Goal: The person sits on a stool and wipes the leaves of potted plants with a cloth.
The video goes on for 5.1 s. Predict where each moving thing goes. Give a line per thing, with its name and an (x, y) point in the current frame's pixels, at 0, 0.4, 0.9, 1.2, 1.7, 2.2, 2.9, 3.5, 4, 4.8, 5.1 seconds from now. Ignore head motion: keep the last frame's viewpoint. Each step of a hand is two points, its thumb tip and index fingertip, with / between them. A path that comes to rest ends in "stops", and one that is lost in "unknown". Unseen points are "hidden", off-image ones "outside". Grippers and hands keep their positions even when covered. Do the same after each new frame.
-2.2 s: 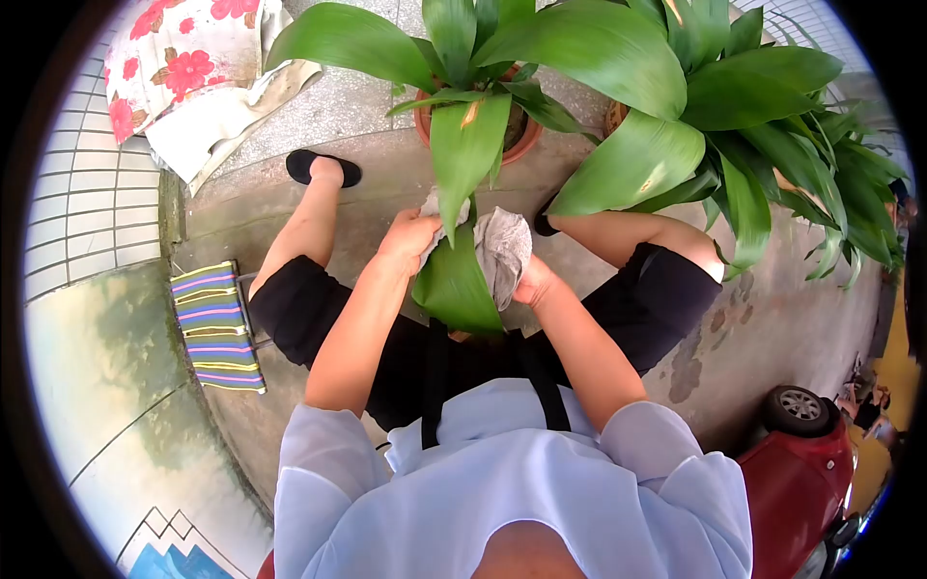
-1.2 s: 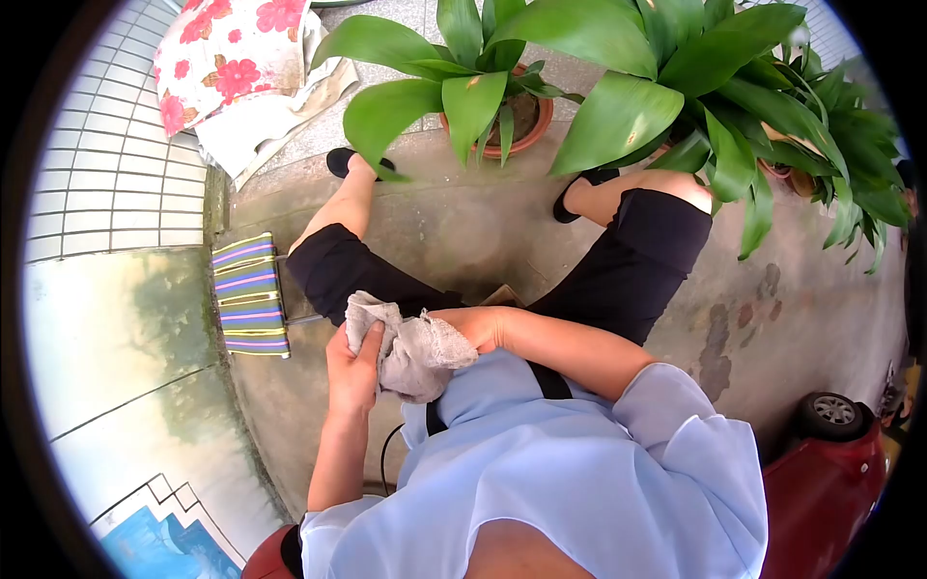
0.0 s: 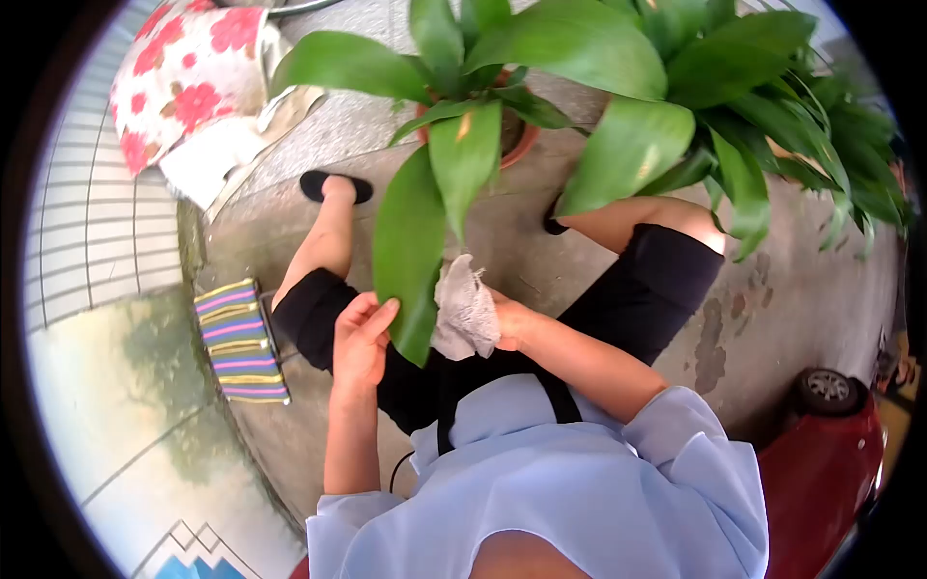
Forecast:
grey cloth: (463, 311) (480, 314) (439, 313) (449, 210) (438, 190) (450, 337) (451, 346) (447, 275) (548, 290) (402, 438) (419, 413)
left hand: (392, 303)/(391, 300) (405, 339)/(395, 326) (426, 377)/(411, 349) (429, 385)/(421, 363) (439, 389)/(433, 370) (438, 391)/(429, 370) (459, 394)/(445, 362) (443, 385)/(429, 346) (343, 348)/(324, 307) (379, 370)/(409, 309) (393, 360)/(410, 291)
right hand: (437, 313)/(422, 291) (455, 291)/(442, 292) (430, 299)/(424, 297) (441, 199)/(434, 204) (445, 178)/(441, 185) (439, 329)/(434, 328) (446, 369)/(445, 340) (440, 296)/(448, 280) (557, 264)/(521, 241) (466, 462)/(369, 417) (461, 339)/(448, 242)

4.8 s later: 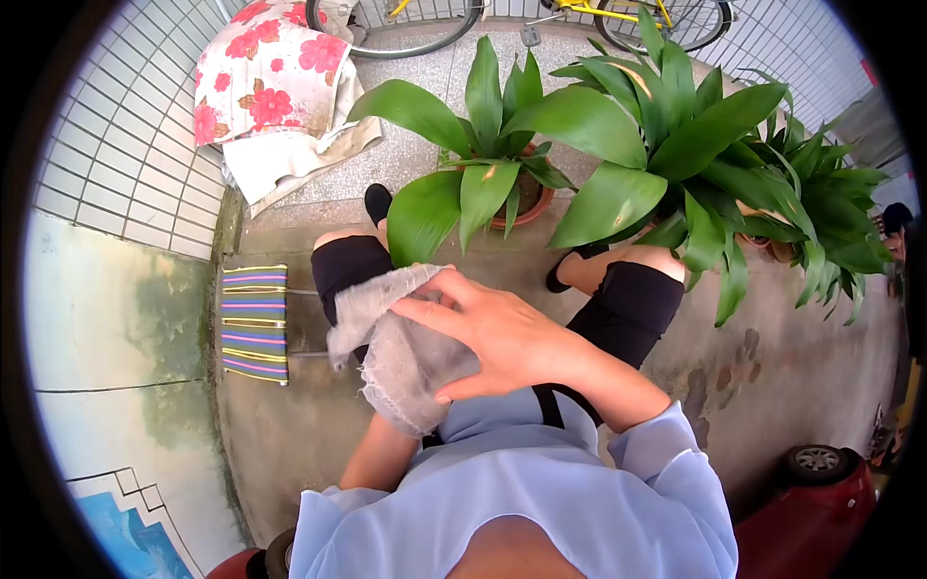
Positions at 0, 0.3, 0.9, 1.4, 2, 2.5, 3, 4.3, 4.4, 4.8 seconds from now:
grey cloth: (406, 347) (422, 338) (513, 151) (407, 129) (403, 142) (391, 134) (426, 101) (324, 91) (304, 83) (173, 138)
left hand: (403, 296)/(435, 263) (418, 286)/(438, 253) (462, 189)/(460, 132) (340, 130)/(379, 126) (353, 155)/(357, 162) (393, 162)/(407, 151) (420, 114)/(437, 106) (314, 110)/(335, 89) (290, 109)/(311, 88) (175, 181)/(186, 134)
right hand: (449, 383)/(397, 297) (467, 273)/(470, 217) (543, 106)/(496, 108) (410, 86)/(404, 89) (443, 74)/(419, 99) (375, 127)/(372, 125) (424, 101)/(443, 82) (331, 80)/(346, 60) (309, 78)/(327, 55) (193, 123)/(200, 82)

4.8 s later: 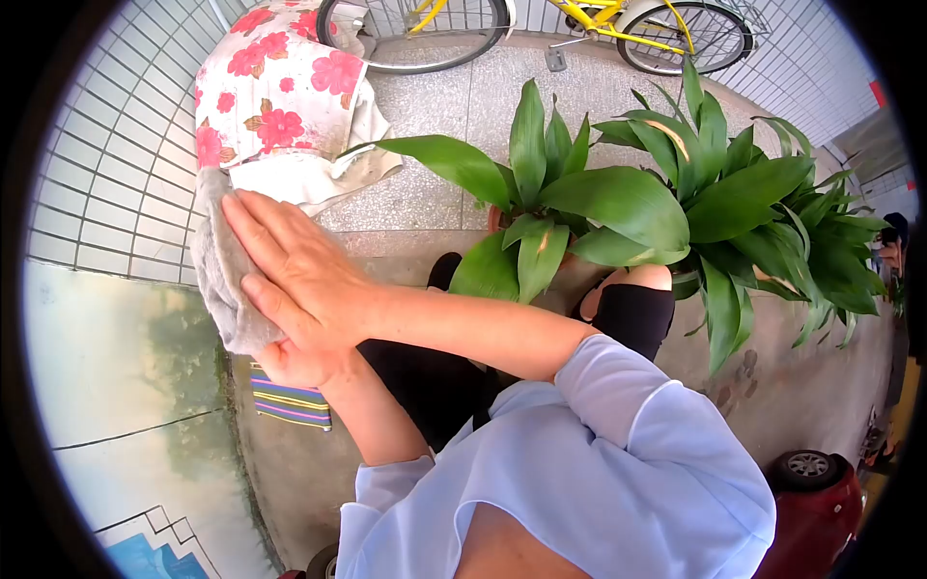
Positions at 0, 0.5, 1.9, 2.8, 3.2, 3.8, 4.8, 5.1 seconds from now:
grey cloth: (225, 275) (407, 273) (529, 167) (528, 163) (524, 156) (556, 131) (584, 122) (522, 188)
left hand: (241, 324)/(232, 254) (374, 333)/(380, 268) (516, 139)/(519, 150) (501, 124)/(517, 127) (499, 115)/(512, 113) (555, 161)/(551, 132) (541, 172)/(547, 165) (554, 208)/(567, 203)
right hand: (259, 272)/(244, 195) (490, 253)/(462, 253) (523, 170)/(522, 164) (521, 172)/(517, 165) (524, 181)/(523, 163) (554, 125)/(548, 128) (579, 124)/(582, 115) (536, 189)/(534, 192)

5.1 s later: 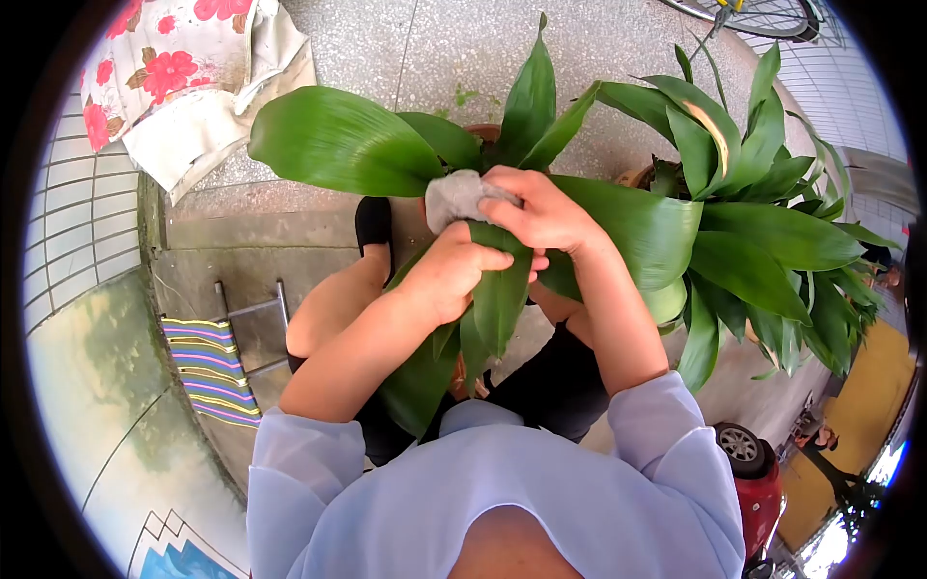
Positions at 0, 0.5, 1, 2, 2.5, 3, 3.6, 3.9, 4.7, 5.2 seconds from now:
grey cloth: (461, 198) (460, 202) (441, 215) (636, 136) (628, 137) (616, 128) (468, 168) (474, 203) (459, 221) (436, 149)
left hand: (509, 257)/(533, 242) (505, 288)/(525, 265) (431, 208)/(459, 201) (420, 97)/(413, 90) (436, 142)/(436, 145) (496, 166)/(482, 164) (463, 167)/(467, 168) (466, 158)/(470, 161) (416, 137)/(442, 144) (402, 135)/(441, 141)
right hand: (484, 206)/(481, 202) (459, 202)/(459, 220) (456, 258)/(457, 245) (686, 146)/(659, 127) (681, 141)/(651, 110) (624, 113)/(611, 128) (456, 195)/(471, 199) (460, 164)/(463, 163) (445, 180)/(451, 181) (425, 192)/(427, 178)

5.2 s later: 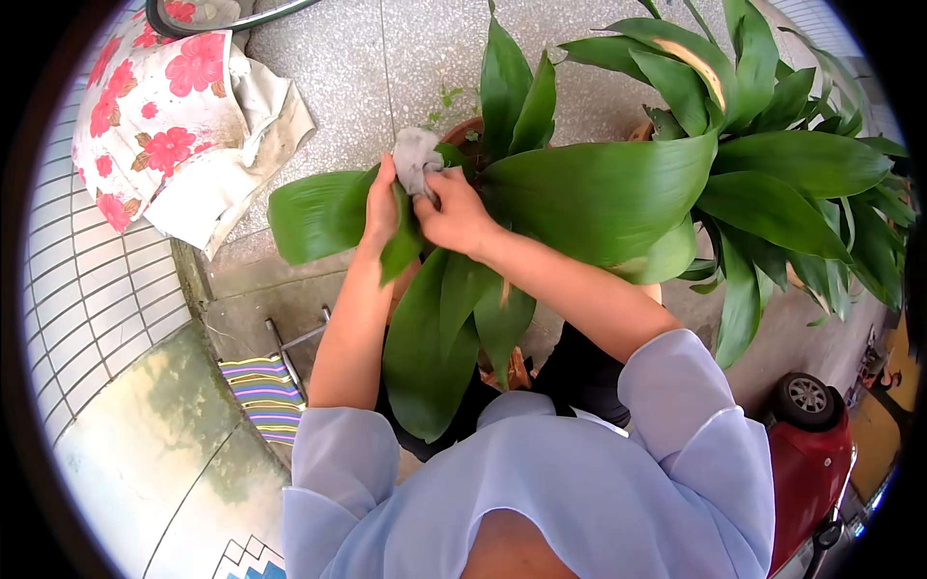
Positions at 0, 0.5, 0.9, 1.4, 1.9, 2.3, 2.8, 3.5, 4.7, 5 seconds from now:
grey cloth: (417, 159) (472, 150) (483, 150) (490, 198) (462, 192) (466, 142) (467, 168) (589, 165) (549, 189) (540, 195)
left hand: (384, 154)/(424, 150) (426, 158)/(442, 160) (456, 193)/(467, 176) (461, 218)/(469, 169) (472, 203)/(467, 169) (477, 212)/(474, 209) (449, 190)/(435, 161) (549, 146)/(517, 105) (569, 220)/(586, 216) (512, 149)/(513, 155)
right hand: (417, 203)/(418, 188) (455, 160)/(443, 171) (456, 161)/(452, 169) (472, 188)/(466, 179) (458, 192)/(450, 172) (477, 171)/(482, 161) (469, 151)/(456, 162) (586, 190)/(582, 180) (558, 149)/(534, 138) (555, 168)/(535, 154)

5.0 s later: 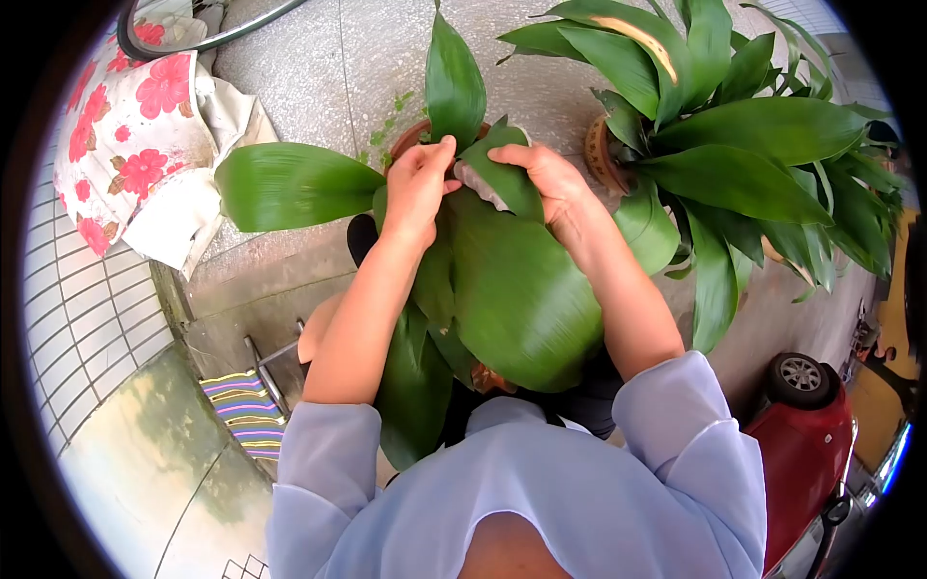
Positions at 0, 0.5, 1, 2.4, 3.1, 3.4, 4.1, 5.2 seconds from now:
grey cloth: (481, 185) (513, 210) (498, 134) (439, 252) (508, 139) (451, 182) (451, 218) (683, 292)
left hand: (448, 142)/(454, 148) (471, 157)/(483, 155) (488, 207)/(471, 167) (436, 150)/(446, 144) (455, 184)/(457, 146) (376, 129)/(434, 137) (365, 115)/(425, 122) (313, 322)/(418, 232)
right hand: (494, 155)/(474, 145) (484, 193)/(477, 177) (501, 178)/(505, 167) (450, 287)/(475, 281) (496, 169)/(501, 168) (464, 236)/(454, 212) (473, 240)/(488, 243) (723, 297)/(693, 253)

